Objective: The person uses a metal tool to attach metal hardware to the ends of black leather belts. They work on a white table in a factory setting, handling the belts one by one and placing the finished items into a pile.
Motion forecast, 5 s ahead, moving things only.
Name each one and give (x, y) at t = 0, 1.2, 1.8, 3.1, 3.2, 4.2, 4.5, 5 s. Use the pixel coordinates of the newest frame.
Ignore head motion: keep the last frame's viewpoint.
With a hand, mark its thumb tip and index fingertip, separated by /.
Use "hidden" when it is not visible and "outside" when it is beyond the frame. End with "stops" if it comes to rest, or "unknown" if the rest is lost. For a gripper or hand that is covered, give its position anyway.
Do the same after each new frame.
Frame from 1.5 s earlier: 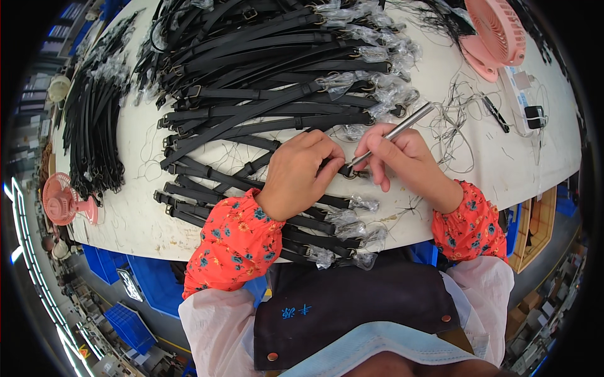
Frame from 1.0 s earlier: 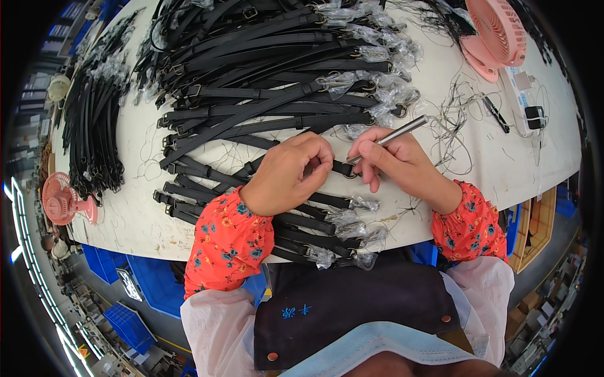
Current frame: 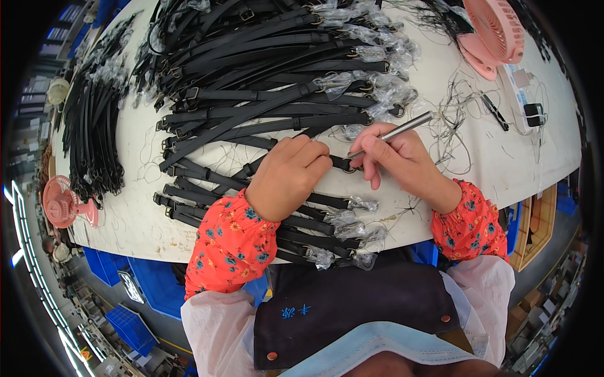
corded silver pen-shaped tool: (393, 133) (387, 136) (389, 134) (392, 152) (393, 152) (374, 167) (359, 174) (360, 171)
black leather belt with clasp: (268, 144) (267, 144) (267, 144) (301, 155) (300, 155) (300, 160) (305, 159) (305, 159)
left hand: (318, 170)/(326, 162) (326, 161)/(327, 156) (327, 158)/(327, 155) (292, 115)/(295, 117) (291, 113)/(295, 116) (291, 116)/(295, 113) (295, 155)/(308, 135) (298, 154)/(302, 147)
right hand: (365, 139)/(366, 170) (360, 144)/(354, 161) (363, 139)/(364, 171) (363, 153)/(347, 152) (363, 155)/(346, 152) (347, 177)/(329, 170) (350, 181)/(336, 169) (355, 179)/(338, 165)

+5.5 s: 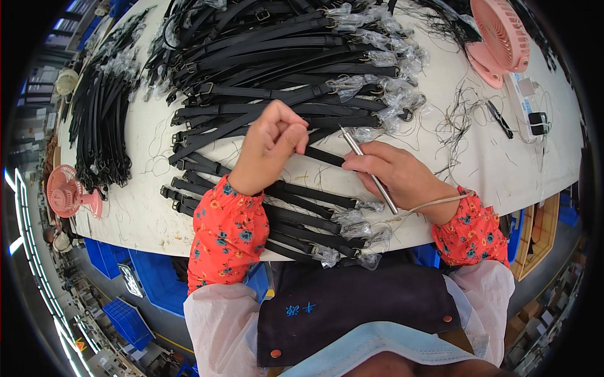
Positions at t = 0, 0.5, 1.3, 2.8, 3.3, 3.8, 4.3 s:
corded silver pen-shaped tool: (369, 171) (383, 153) (373, 172) (394, 141) (392, 141) (400, 137) (401, 145)
black leather belt with clasp: (313, 153) (325, 186) stops
black leather belt with clasp: (245, 130) (245, 130) (263, 149) (270, 144) (270, 144) (259, 141) (265, 142)
left hand: (300, 127)/(302, 125) (311, 137)/(318, 128) (330, 171)/(334, 158) (330, 155)/(331, 151) (329, 155)/(330, 151) (323, 157)/(326, 140) (324, 161)/(329, 155)
right hand: (363, 176)/(350, 165) (370, 158)/(359, 146) (369, 178)/(360, 169) (368, 143)/(355, 156) (366, 145)/(353, 155) (375, 138)/(359, 148) (373, 147)/(358, 156)

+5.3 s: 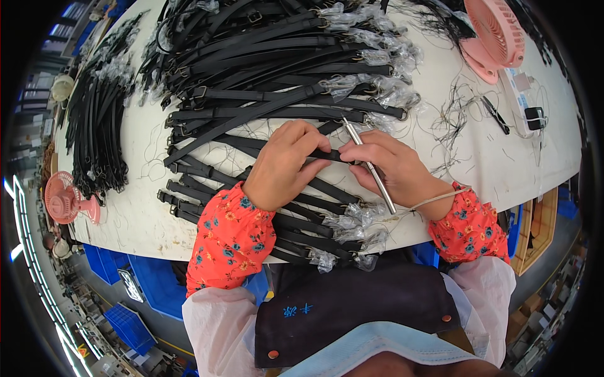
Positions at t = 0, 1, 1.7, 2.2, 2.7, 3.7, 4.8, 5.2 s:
corded silver pen-shaped tool: (369, 166) (370, 167) (368, 171) (373, 174) (403, 139) (386, 143) (373, 162) (385, 153)
left hand: (322, 163)/(323, 149) (323, 170)/(323, 161) (320, 169)/(318, 165) (326, 167)/(312, 157) (327, 167)/(317, 158) (327, 168)/(317, 159) (324, 149)/(308, 150) (322, 149)/(306, 147)
right hand: (357, 170)/(345, 155) (350, 176)/(346, 159) (348, 179)/(345, 165) (348, 180)/(347, 169) (379, 137)/(358, 137) (366, 145)/(360, 176) (354, 172)/(346, 147) (363, 159)/(343, 159)

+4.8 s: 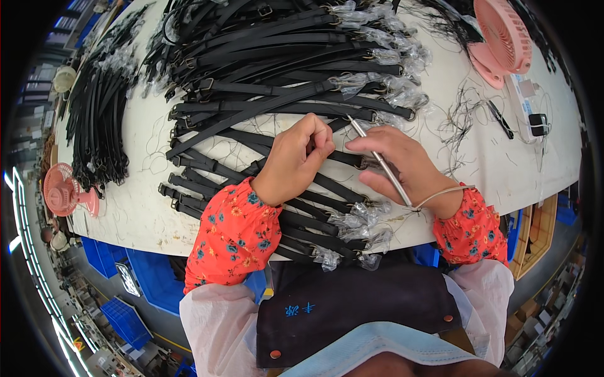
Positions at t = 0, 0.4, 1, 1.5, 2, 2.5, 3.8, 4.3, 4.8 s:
corded silver pen-shaped tool: (380, 160) (392, 152) (393, 150) (384, 156) (384, 156) (367, 166) (378, 156) (407, 132) (392, 142)
left hand: (331, 147)/(315, 146) (328, 146)/(313, 144) (325, 161)/(328, 154) (329, 154)/(326, 150) (326, 150)/(324, 145) (316, 162)/(320, 150) (329, 162)/(336, 154) (334, 170)/(343, 164) (331, 154)/(331, 149)
right hand: (361, 170)/(354, 145) (371, 157)/(350, 157) (372, 154)/(354, 161) (364, 160)/(346, 163) (363, 160)/(346, 163) (357, 174)/(346, 158) (363, 157)/(357, 147) (394, 128)/(372, 113) (371, 144)/(363, 168)

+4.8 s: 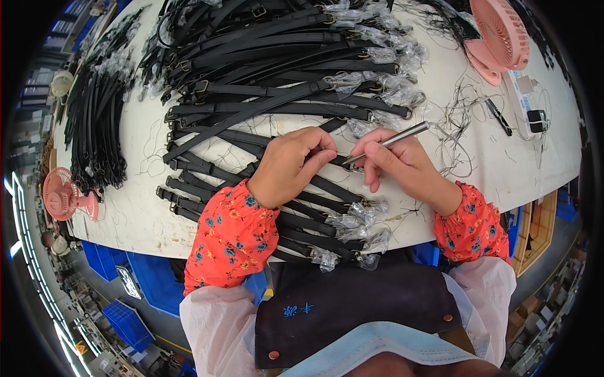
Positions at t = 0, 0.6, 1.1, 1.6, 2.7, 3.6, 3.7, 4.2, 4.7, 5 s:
corded silver pen-shaped tool: (389, 141) (387, 143) (392, 139) (395, 138) (379, 143) (370, 156) (371, 156) (380, 146) stops
black leather belt with clasp: (262, 141) (263, 142) (261, 141) (260, 141) (250, 153) (250, 153) (250, 153) (250, 153) (252, 158) (259, 156)
black leather belt with clasp: (245, 112) (245, 112) (245, 112) (245, 112) (250, 142) (254, 148) (255, 149) (232, 140) (261, 142) (263, 142)
left hand: (328, 154)/(328, 150) (330, 154)/(329, 150) (328, 165)/(324, 162) (325, 153)/(327, 147) (318, 149)/(321, 134) (334, 163)/(335, 149) (336, 169)/(336, 154) (287, 142)/(303, 128) (316, 199)/(322, 188) (338, 169)/(346, 146)
right hand: (368, 144)/(360, 168) (366, 145)/(355, 159) (370, 140)/(357, 153) (373, 140)/(358, 150) (366, 147)/(360, 139) (360, 164)/(355, 156) (359, 163)/(355, 157) (368, 154)/(363, 144) (366, 150)/(360, 141) (363, 149)/(358, 138)

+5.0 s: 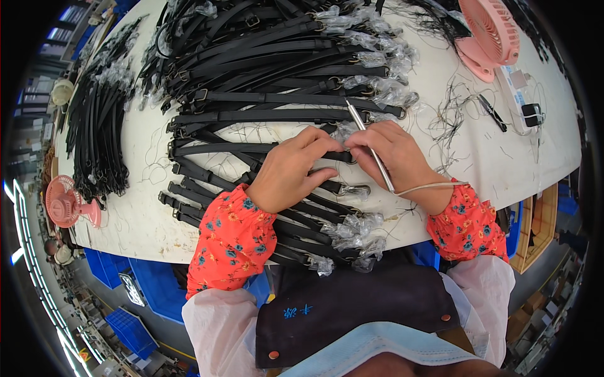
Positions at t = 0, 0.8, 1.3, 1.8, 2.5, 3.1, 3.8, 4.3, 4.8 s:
corded silver pen-shaped tool: (370, 146) (388, 135) (383, 139) (385, 138) (389, 134) (400, 128) (391, 132) (382, 152) (378, 146)
left hand: (334, 173)/(340, 149) (334, 159)/(330, 155) (334, 158)/(331, 154) (332, 156)/(329, 153) (322, 145)/(321, 144) (320, 161)/(323, 158) (322, 165)/(327, 159) (318, 161)/(318, 146) (330, 164)/(329, 149)
right hand: (357, 152)/(352, 141) (370, 137)/(359, 155) (363, 141)/(354, 156) (363, 140)/(354, 155) (367, 135)/(359, 157) (380, 123)/(370, 158) (376, 127)/(360, 153) (360, 160)/(354, 146) (356, 160)/(353, 142)

